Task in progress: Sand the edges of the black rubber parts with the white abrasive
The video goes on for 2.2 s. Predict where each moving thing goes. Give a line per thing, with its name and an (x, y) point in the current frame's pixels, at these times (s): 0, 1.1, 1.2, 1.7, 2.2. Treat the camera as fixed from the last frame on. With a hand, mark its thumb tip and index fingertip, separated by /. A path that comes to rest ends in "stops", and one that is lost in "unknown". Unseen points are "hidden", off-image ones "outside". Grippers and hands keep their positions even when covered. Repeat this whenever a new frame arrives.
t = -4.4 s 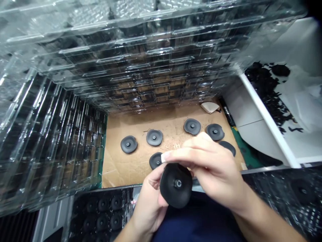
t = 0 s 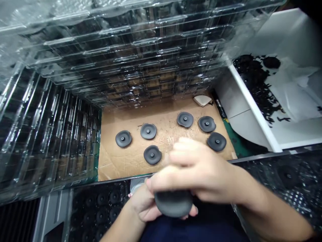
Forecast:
black rubber disc: (174, 200) (149, 179) (149, 179) (151, 186) hidden
white abrasive pad: hidden (179, 154) (181, 152) (138, 183) (154, 192)
left hand: (163, 181)/(188, 179) (132, 194)/(152, 160) (134, 194)/(152, 159) (155, 191)/(159, 156) unknown
right hand: (170, 173)/(156, 176) (182, 152)/(177, 150) (183, 152)/(177, 147) (156, 196)/(138, 186) (164, 201)/(146, 205)

